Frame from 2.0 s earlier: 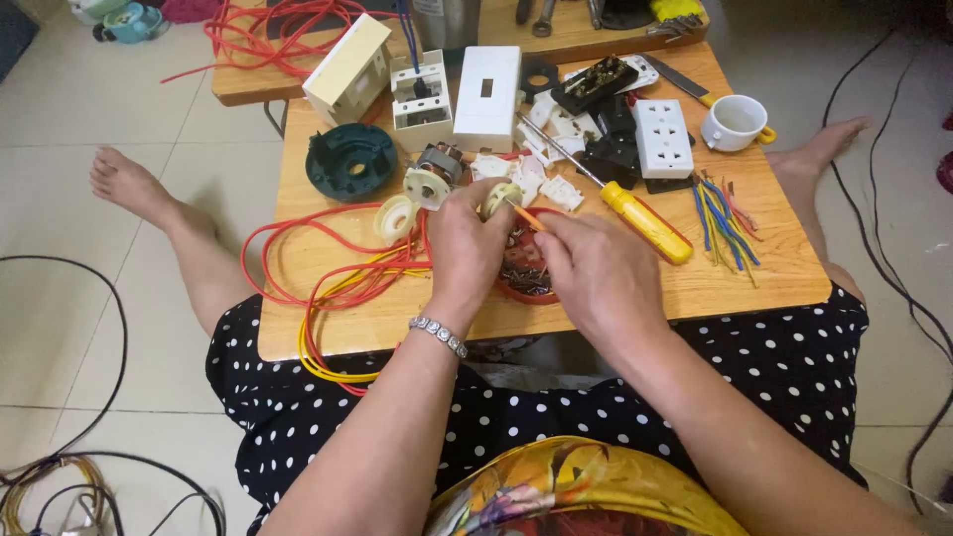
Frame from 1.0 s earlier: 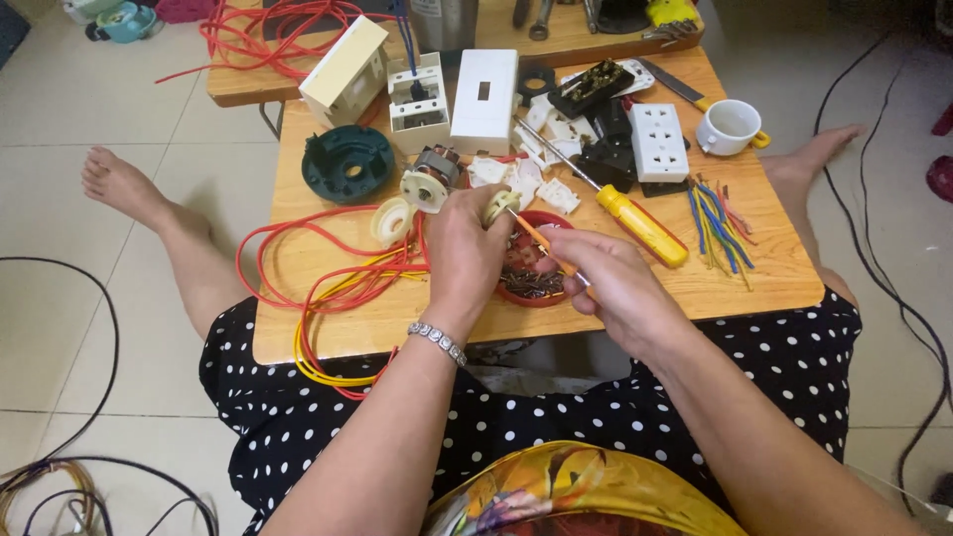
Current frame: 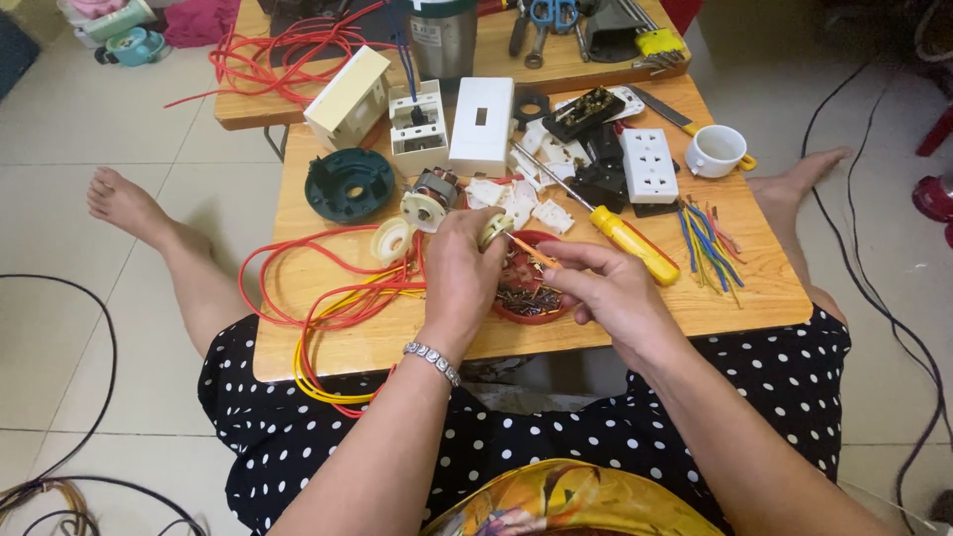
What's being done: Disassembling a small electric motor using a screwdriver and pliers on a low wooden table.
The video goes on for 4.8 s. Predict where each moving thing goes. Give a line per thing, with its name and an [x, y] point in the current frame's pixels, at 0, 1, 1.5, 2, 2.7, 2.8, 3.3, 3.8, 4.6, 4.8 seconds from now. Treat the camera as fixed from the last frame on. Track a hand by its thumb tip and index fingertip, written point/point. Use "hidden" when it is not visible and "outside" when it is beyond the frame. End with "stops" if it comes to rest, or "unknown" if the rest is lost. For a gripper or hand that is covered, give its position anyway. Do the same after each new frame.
small orange screwdriver: [542, 259] [538, 258] [542, 259] [548, 261] [554, 247] [556, 248] [504, 216] [517, 215] [545, 213] [553, 216]
round cream gear carrier: [496, 229] [497, 233] [500, 231] [505, 229] [472, 214] [473, 216] [480, 219] [490, 221] [510, 234] [501, 230]
left hand: [499, 236]/[498, 212] [500, 242]/[499, 213] [502, 248]/[498, 211] [505, 252]/[505, 210] [445, 210]/[467, 206] [443, 213]/[465, 213] [477, 220]/[470, 203] [490, 223]/[481, 207] [510, 223]/[498, 207] [498, 205]/[494, 194]
right hand: [542, 278]/[547, 247] [552, 269]/[548, 259] [550, 283]/[552, 262] [550, 289]/[556, 265] [563, 275]/[563, 261] [562, 272]/[561, 258] [480, 248]/[485, 197] [484, 243]/[495, 211] [514, 242]/[519, 214] [526, 237]/[524, 213]

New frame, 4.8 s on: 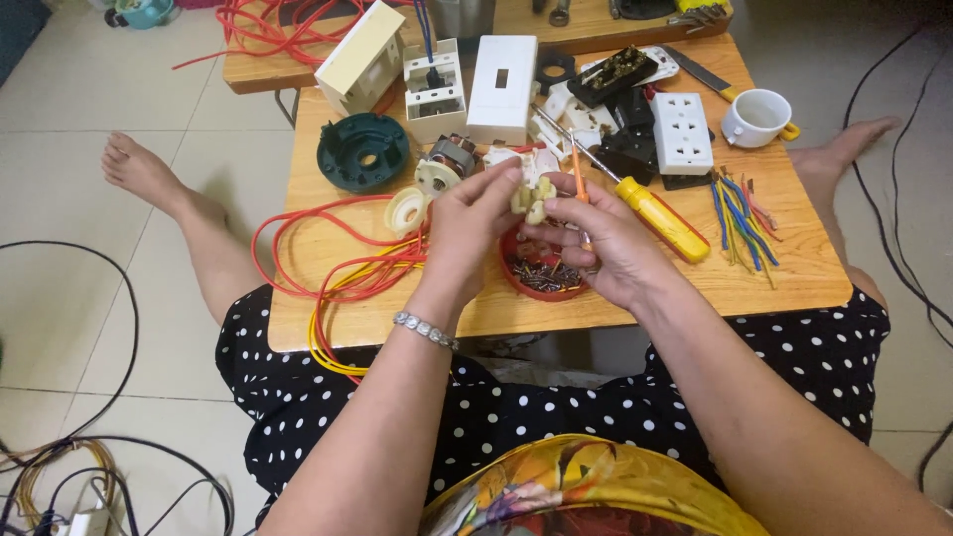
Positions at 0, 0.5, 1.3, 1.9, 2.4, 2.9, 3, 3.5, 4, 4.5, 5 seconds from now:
small orange screwdriver: [579, 183] [638, 174] [625, 193] [693, 189] [694, 181] [643, 217] [644, 219] [667, 207] [657, 209] [628, 188] [660, 190]
round cream gear carrier: [523, 198] [484, 186] [487, 203] stops
cream plastic ring plate: [542, 198] [599, 188] [609, 218] stops
small cream gear: hidden hidden hidden [615, 198] [615, 198] [615, 198] [615, 198] [615, 198] [615, 198] [615, 200] [641, 200]
small cream gear: hidden hidden hidden [622, 228] [622, 228] [622, 228] [622, 228] [655, 215] [644, 218] hidden hidden
large yellow and red screwdriver: [639, 199] [639, 199] [639, 199] [655, 195] [655, 186] [647, 182] stops
left hand: [521, 170]/[516, 158] [456, 172]/[472, 162] [484, 200]/[480, 182] stops
right hand: [550, 206]/[547, 180] [615, 197]/[611, 177] [611, 219]/[619, 199] [667, 220]/[691, 194] [674, 213]/[695, 179] [630, 246]/[633, 219] [627, 246]/[630, 221] [650, 235]/[662, 209] [640, 229]/[650, 205] [616, 213]/[623, 194] [645, 219]/[651, 199]

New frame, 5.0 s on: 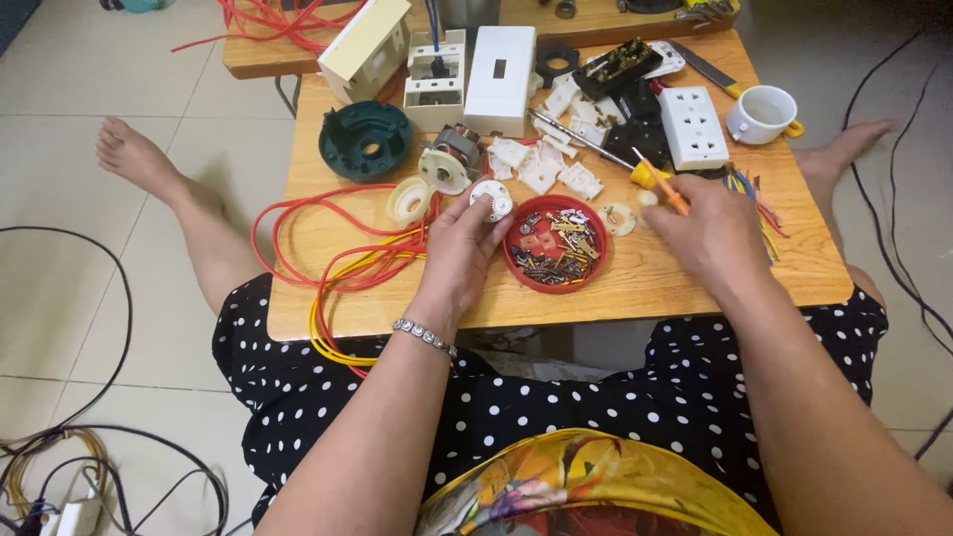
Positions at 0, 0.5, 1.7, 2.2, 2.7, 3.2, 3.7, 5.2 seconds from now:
small orange screwdriver: [666, 188] [673, 202] [530, 194] [552, 187] [659, 171] [534, 192] [525, 192] [635, 197]
small cream gear: hidden hidden hidden [520, 194] [636, 190] [623, 192] stops
right hand: [650, 216]/[656, 197] [653, 231]/[665, 214] [508, 221]/[518, 203] [526, 209]/[535, 193] [634, 201]/[651, 188] [521, 211]/[516, 201] [513, 206]/[512, 203] [639, 218]/[631, 199]

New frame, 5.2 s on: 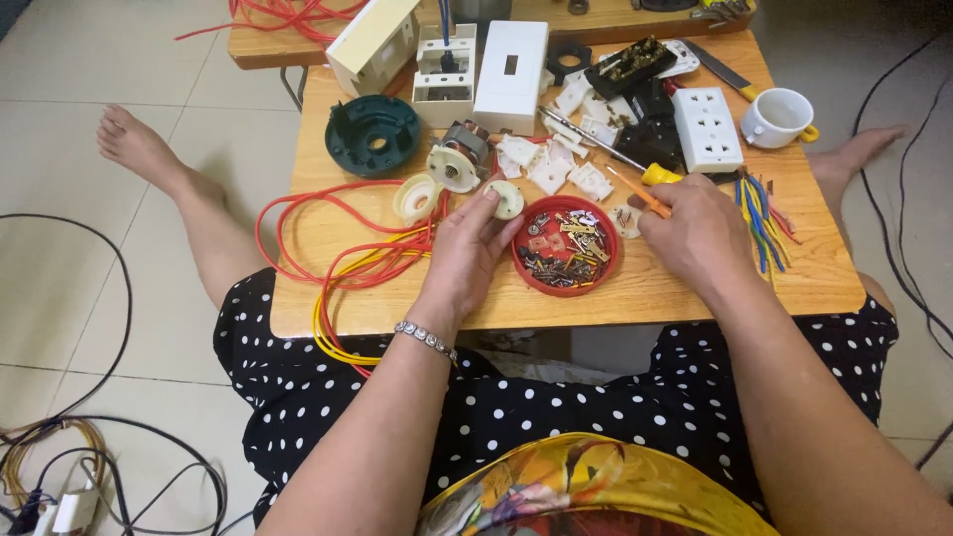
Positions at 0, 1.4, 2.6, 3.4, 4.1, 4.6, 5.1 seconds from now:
small orange screwdriver: [646, 198] [685, 193] [629, 195] [631, 199] [663, 236] [635, 209] [623, 212]
round cream gear carrier: [503, 199] [676, 266] [622, 253] stops
left hand: [494, 192]/[496, 178] [676, 264]/[663, 254] [648, 277]/[615, 230] stops
right hand: [650, 219]/[643, 200] [680, 211]/[674, 201] [621, 213]/[627, 204] [627, 216]/[634, 209] [637, 257]/[644, 246] [632, 224]/[630, 215] [633, 228]/[627, 217]

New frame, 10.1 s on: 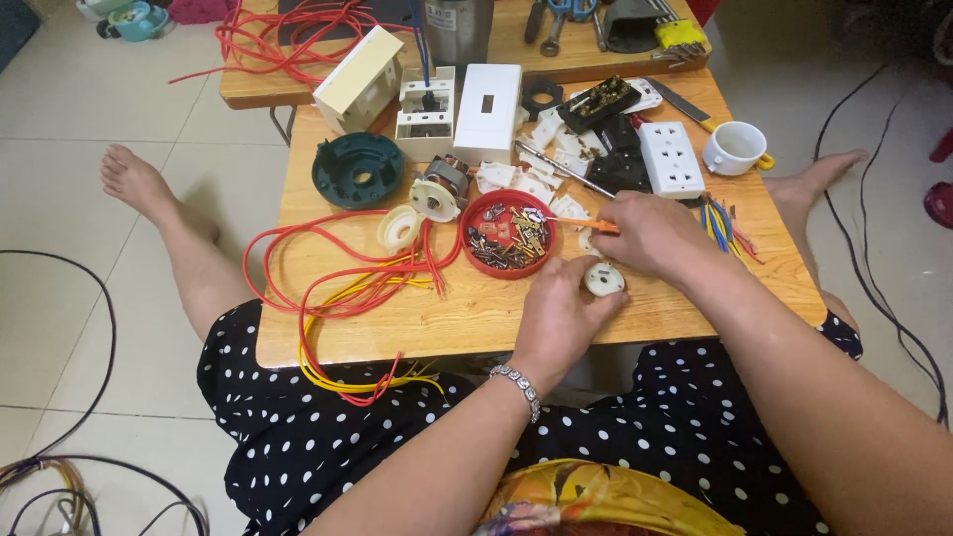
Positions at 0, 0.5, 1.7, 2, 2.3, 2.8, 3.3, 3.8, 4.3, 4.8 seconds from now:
small orange screwdriver: [593, 223] [594, 226] [622, 223] [637, 242] [644, 225] [602, 227] [589, 227] [592, 227] [611, 221] [651, 231]
right hand: [599, 242]/[602, 235] [605, 245]/[608, 235] [618, 242]/[623, 234] [629, 267]/[631, 260] [631, 247]/[635, 244] [609, 248]/[608, 236] [601, 243]/[611, 235] [609, 242]/[615, 234] [613, 237]/[622, 229] [643, 257]/[646, 247]

